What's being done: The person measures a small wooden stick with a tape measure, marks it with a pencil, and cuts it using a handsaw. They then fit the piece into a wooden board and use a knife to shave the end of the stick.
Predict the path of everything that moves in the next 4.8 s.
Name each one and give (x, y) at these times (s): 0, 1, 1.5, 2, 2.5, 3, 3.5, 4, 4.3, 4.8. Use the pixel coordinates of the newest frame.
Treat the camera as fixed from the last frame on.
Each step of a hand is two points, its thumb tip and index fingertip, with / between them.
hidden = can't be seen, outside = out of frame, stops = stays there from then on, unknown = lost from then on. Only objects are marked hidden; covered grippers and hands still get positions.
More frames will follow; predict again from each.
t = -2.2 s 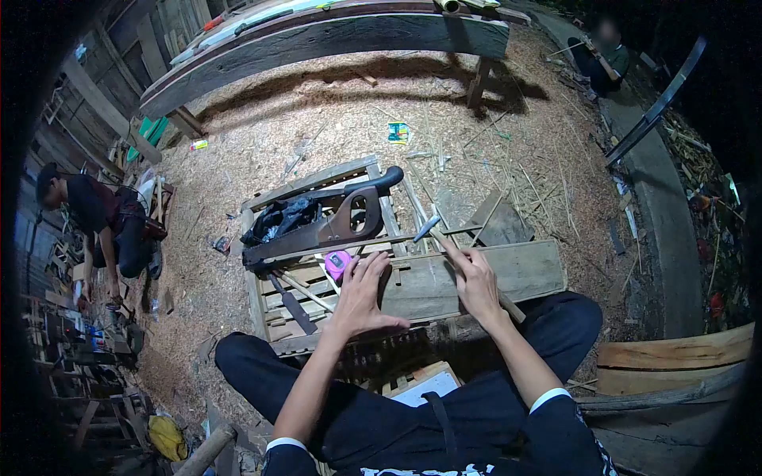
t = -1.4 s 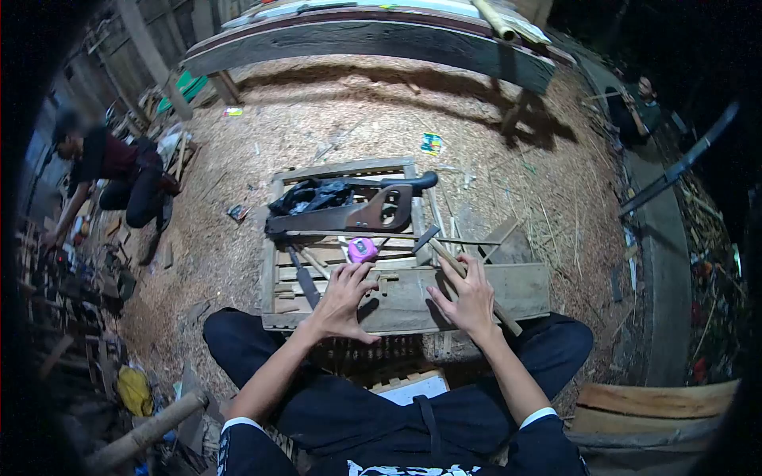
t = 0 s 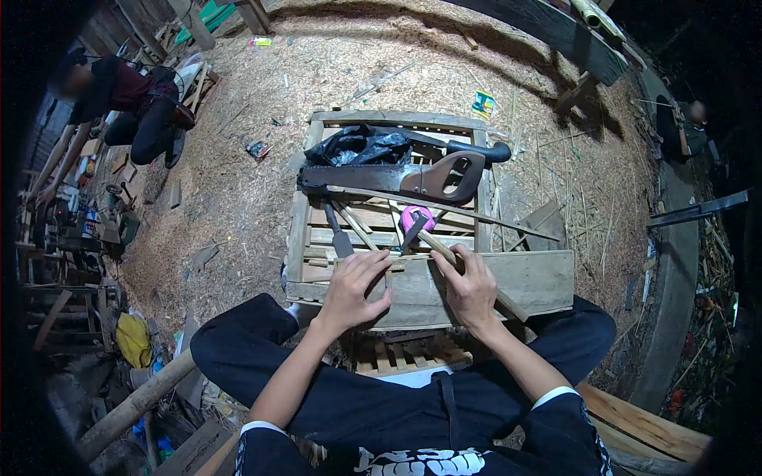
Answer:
wooden-handled hammer: (457, 262) (457, 262) (457, 262) (457, 261) (455, 261) (451, 265) (443, 261) (410, 243) stops
wooden board with stick letters: (458, 289) (458, 290) (459, 289) (457, 290) (460, 288) (458, 290) (438, 296) (421, 299) stops
left hand: (385, 287)/(388, 257) (380, 289)/(376, 240) (387, 288)/(387, 258) (386, 286)/(388, 258) (392, 284)/(390, 257) (395, 316)/(382, 262) (366, 344)/(370, 275) (309, 266)/(307, 255) (307, 256)/(304, 238) (302, 242)/(293, 216)
right hand: (450, 269)/(435, 249) (451, 269)/(435, 250) (448, 270)/(433, 250) (448, 269)/(432, 251) (448, 271)/(435, 254) (443, 274)/(429, 259) (435, 268)/(421, 253) (400, 247)/(386, 229) (393, 235)/(383, 219) (328, 230)/(321, 210)

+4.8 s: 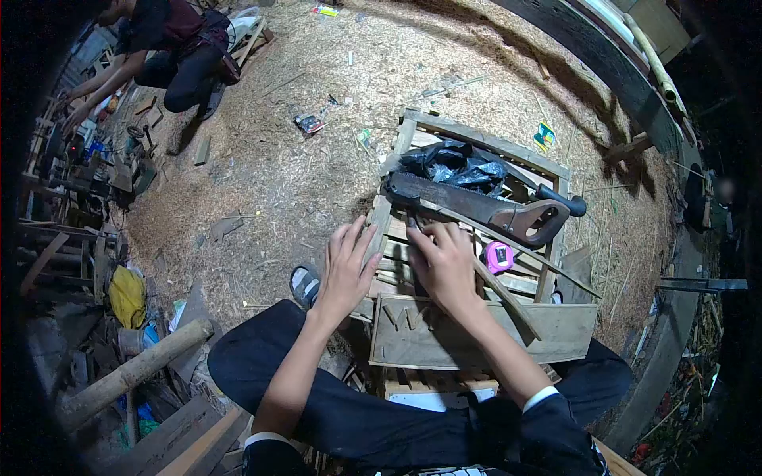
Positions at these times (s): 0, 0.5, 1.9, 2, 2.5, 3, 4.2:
wooden board with stick letters: (482, 333) (482, 333) (499, 336) (497, 335) stops
short wooden stick piece: hidden (394, 226) (450, 322) stops
right hand: (413, 250)/(412, 227) (393, 229)/(397, 211) (464, 332)/(462, 320) (461, 330)/(458, 319) (455, 327)/(452, 317) (453, 329)/(459, 317) (454, 326)/(460, 317)

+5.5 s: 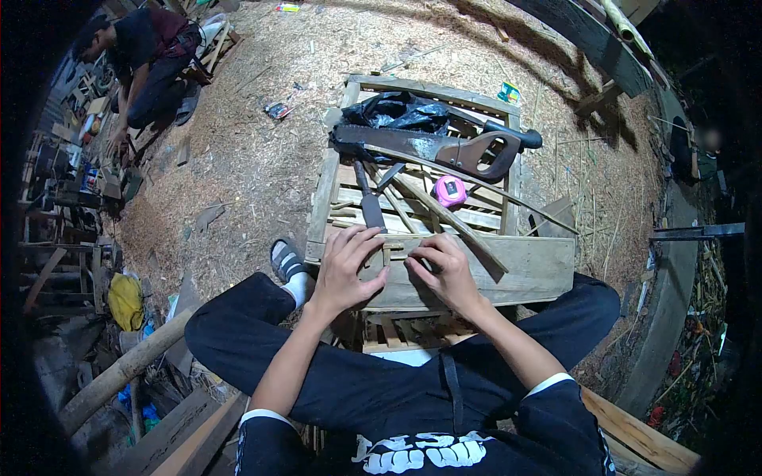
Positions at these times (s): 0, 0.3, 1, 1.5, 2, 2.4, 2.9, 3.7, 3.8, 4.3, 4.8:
left hand: (380, 266)/(380, 238) (381, 268)/(381, 236) (386, 269)/(390, 247) (384, 269)/(387, 242) (383, 266)/(384, 238) (383, 266)/(384, 240) (384, 266)/(355, 202) (386, 268)/(382, 232) (386, 268)/(382, 230) (389, 264)/(390, 230) (392, 265)/(393, 246)

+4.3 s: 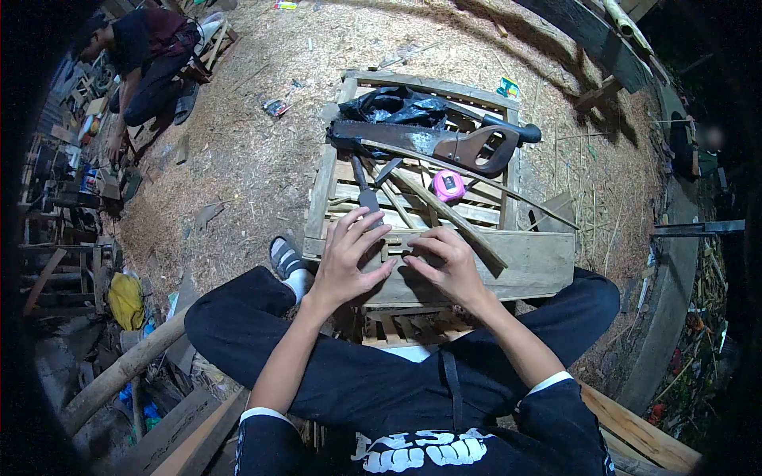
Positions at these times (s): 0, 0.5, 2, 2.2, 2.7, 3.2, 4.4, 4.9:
short wooden stick piece: (395, 251) (402, 251) (399, 251) (398, 251) (399, 252) (397, 251) (421, 258) (439, 262)
left hand: (387, 259)/(387, 225) (390, 260)/(391, 241) (389, 257)/(390, 248) (390, 254)/(389, 247) (395, 255)/(392, 246) (390, 256)/(388, 247) (416, 261)/(414, 252) (435, 266)/(435, 254)
right hand: (409, 259)/(413, 242) (415, 259)/(417, 244) (407, 248)/(408, 242) (407, 250)/(409, 244) (405, 251)/(408, 245) (407, 254)/(408, 246) (431, 262)/(435, 250) (444, 267)/(446, 256)

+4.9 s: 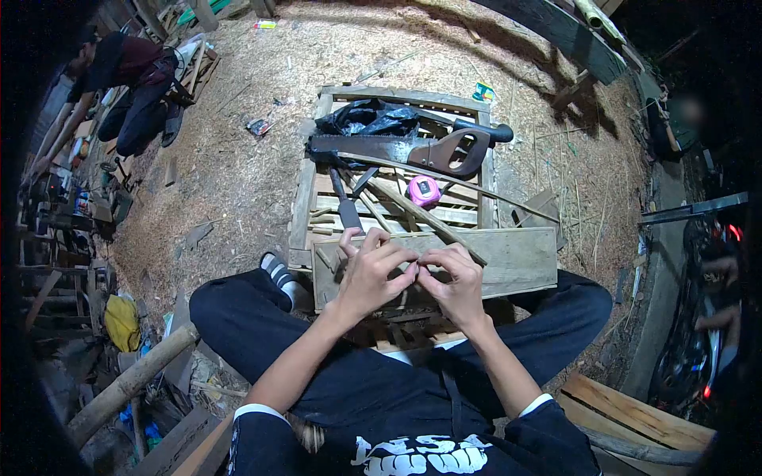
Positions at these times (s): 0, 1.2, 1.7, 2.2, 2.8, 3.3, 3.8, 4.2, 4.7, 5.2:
wooden-handled hammer: (418, 212) (418, 212) (418, 212) (418, 212) (418, 212) (413, 207) (440, 198) stops
short wooden stick piece: (417, 263) (426, 250) (392, 257) (402, 239) (380, 190) (350, 199) (345, 199) (347, 198) hidden hidden
thin bamboo stick: hidden hidden hidden hidden hidden hidden (367, 192) (373, 192) (400, 222) (425, 220)
left hand: (414, 267)/(413, 256) (414, 254)/(414, 245) (380, 259)/(376, 247) (392, 243)/(393, 233) (384, 192)/(379, 185) (352, 201)/(349, 194) (340, 203)/(338, 195) (346, 205)/(342, 192) (386, 220)/(375, 210) (427, 247)/(427, 236)
right hand: (422, 268)/(424, 256) (433, 255)/(456, 255) (401, 263)/(420, 255) (411, 240)/(419, 218) (444, 162)/(453, 139) (397, 206)/(383, 183) (371, 204)/(378, 192) (386, 199)/(391, 191) (428, 236)/(432, 233) (435, 252)/(436, 241)

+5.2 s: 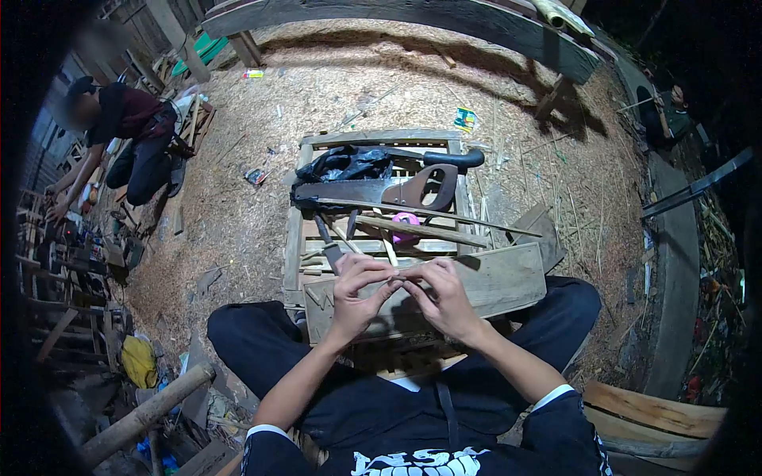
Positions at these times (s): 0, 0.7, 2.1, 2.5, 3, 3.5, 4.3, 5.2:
thin bamboo stick: (392, 255) (390, 260) (375, 294) (376, 292) (376, 290) (386, 274) (378, 293) (370, 272)
left hand: (397, 280)/(395, 270) (379, 268)/(375, 251) (345, 293)/(345, 280) (345, 294)/(344, 280) (347, 294)/(346, 280) (375, 295)/(371, 282) (347, 292)/(343, 275) (347, 281)/(345, 270)
right hand: (405, 284)/(403, 273) (400, 288)/(401, 274) (393, 304)/(377, 288) (384, 295)/(377, 286) (389, 294)/(378, 283) (394, 276)/(386, 267) (393, 294)/(387, 285) (384, 269)/(382, 255)

